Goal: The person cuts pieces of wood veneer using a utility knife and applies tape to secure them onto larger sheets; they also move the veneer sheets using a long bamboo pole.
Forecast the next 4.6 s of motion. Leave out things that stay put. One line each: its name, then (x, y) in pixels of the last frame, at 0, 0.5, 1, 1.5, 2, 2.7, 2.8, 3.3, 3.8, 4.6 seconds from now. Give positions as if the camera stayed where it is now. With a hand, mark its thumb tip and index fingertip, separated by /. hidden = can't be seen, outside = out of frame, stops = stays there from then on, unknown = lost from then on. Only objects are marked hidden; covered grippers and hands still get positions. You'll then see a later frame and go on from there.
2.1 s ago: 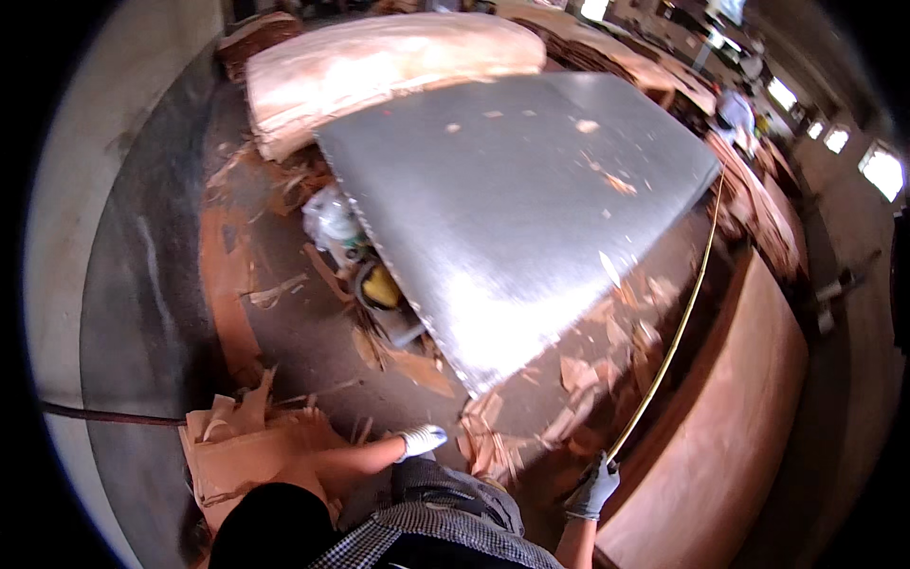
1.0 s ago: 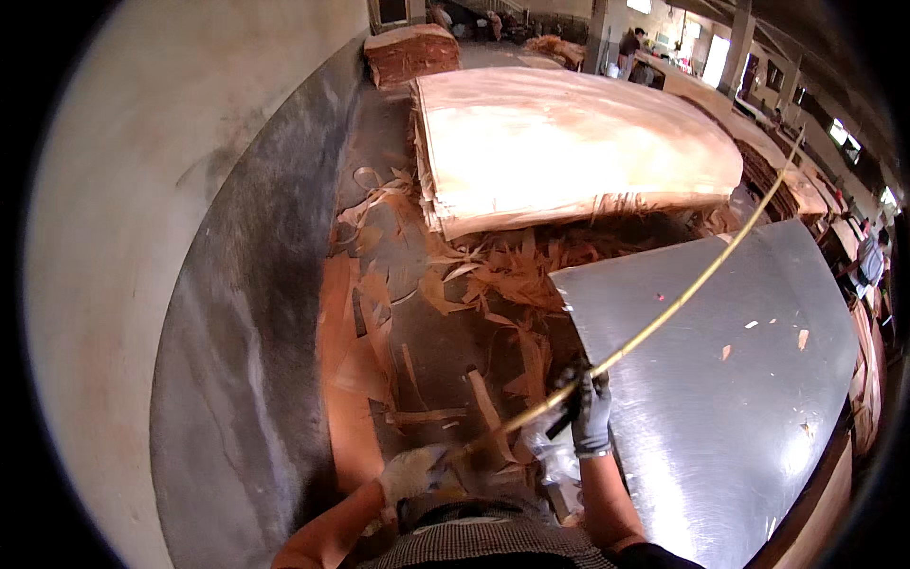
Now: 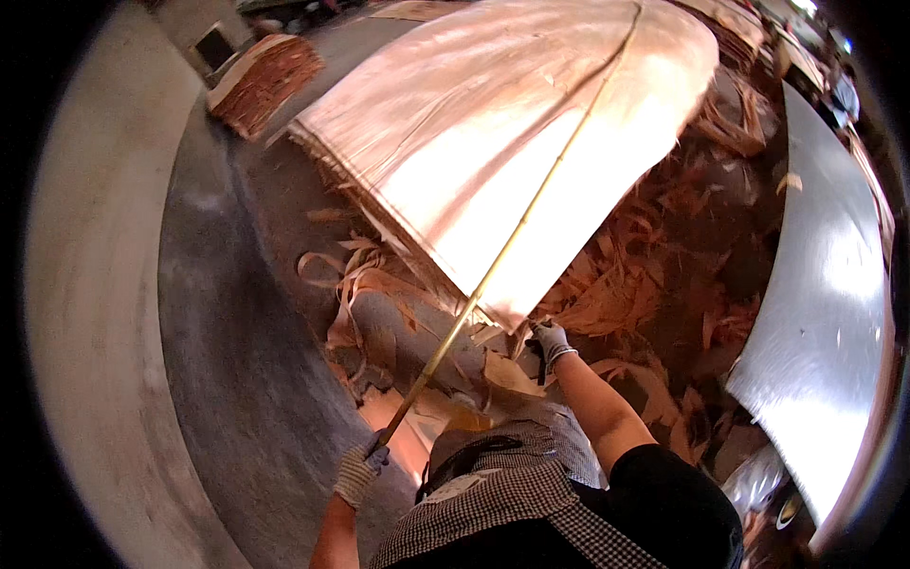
long bamboo pole: (530, 209) (487, 99) (468, 76) (468, 76) (511, 77) (436, 61) (414, 52) (411, 69) (407, 69) (703, 228)
large thin cracked veneer sheet: (512, 135) (502, 118) (499, 96) (508, 99) (530, 87) (460, 62) (437, 59) (457, 58) (463, 74) (634, 166)
dark utility knife: (540, 363) (520, 315) (474, 292) (429, 248) (386, 257) (339, 267) (326, 258) (341, 241) (356, 223) (535, 488)
left hand: (390, 449)/(386, 433) (426, 233)/(427, 202) (467, 198)/(480, 211) (468, 191)/(474, 206) (452, 150)/(461, 162) (363, 168)/(364, 177) (363, 180)/(361, 197) (346, 227)/(351, 236) (336, 170)/(352, 172) (458, 246)/(469, 251)
right hand: (532, 319)/(534, 322) (521, 291)/(522, 297) (508, 255)/(503, 262) (472, 211)/(476, 213) (381, 262)/(387, 251) (369, 243)/(376, 239) (358, 230)/(358, 234) (354, 200)/(355, 206) (384, 188)/(384, 194) (582, 464)/(579, 462)

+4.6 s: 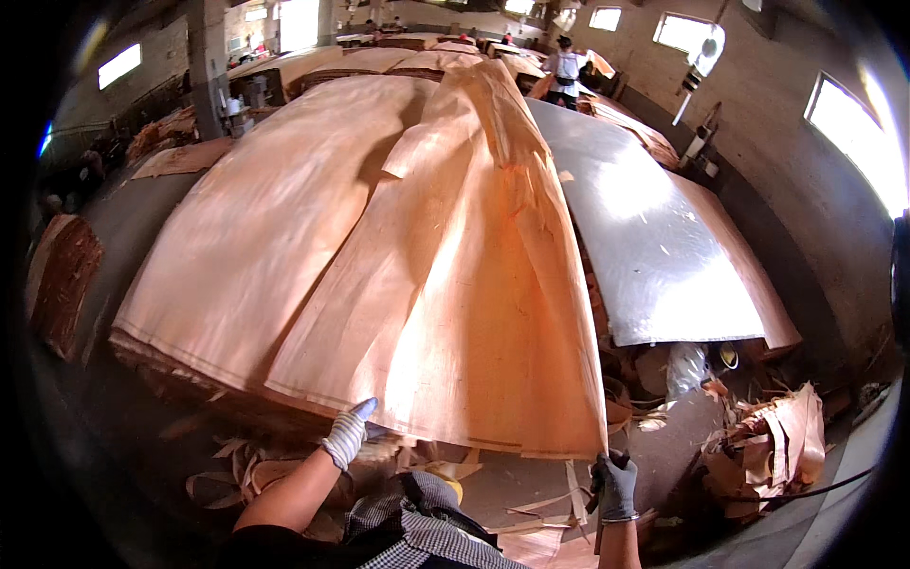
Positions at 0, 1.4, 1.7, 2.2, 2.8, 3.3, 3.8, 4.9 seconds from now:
long bamboo pole: (577, 270) hidden (735, 265) (751, 257) (753, 268) (749, 267) (751, 269) (734, 250)
large thin cracked veneer sheet: (455, 249) (689, 247) (678, 235) (692, 234) (698, 240) stops
dark utility knife: (594, 494) (756, 359) hidden hidden hidden hidden (765, 370) hidden
left hand: (370, 400)/(376, 399) (658, 357)/(651, 360) (654, 357)/(648, 360) (642, 342)/(635, 346) (645, 346)/(636, 351) (682, 334)/(677, 348) (706, 339)/(699, 323) (707, 335)/(702, 320)
right hand: (603, 455)/(598, 457) (752, 337)/(750, 340) (741, 368)/(740, 368) (756, 343)/(756, 348) (760, 343)/(759, 345) (755, 362)/(756, 365) (761, 353)/(761, 357) (744, 363)/(743, 366)

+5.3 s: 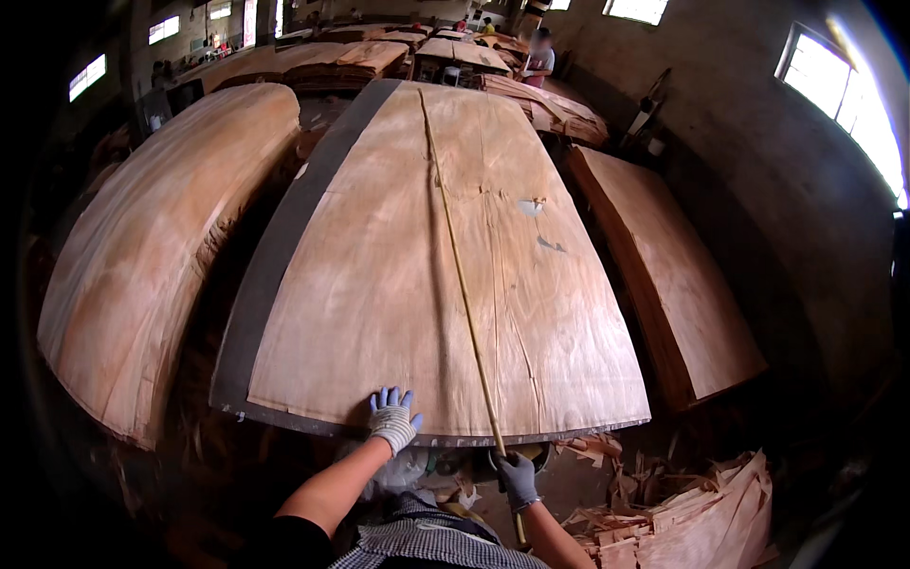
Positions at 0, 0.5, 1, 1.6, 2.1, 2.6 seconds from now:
long bamboo pole: (456, 259) (374, 230) (408, 266) hidden hidden hidden
dark utility knife: hidden hidden hidden outside (641, 568) (659, 551)
left hand: (423, 417)/(414, 391) (351, 387)/(340, 367) (530, 435)/(531, 422) (626, 447)/(625, 444) (687, 425)/(684, 426) (696, 484)/(690, 485)
right hand: (495, 456)/(495, 463) (512, 495)/(508, 491) (570, 544)/(568, 541) outside/(636, 568) outside (657, 553)/(658, 556)

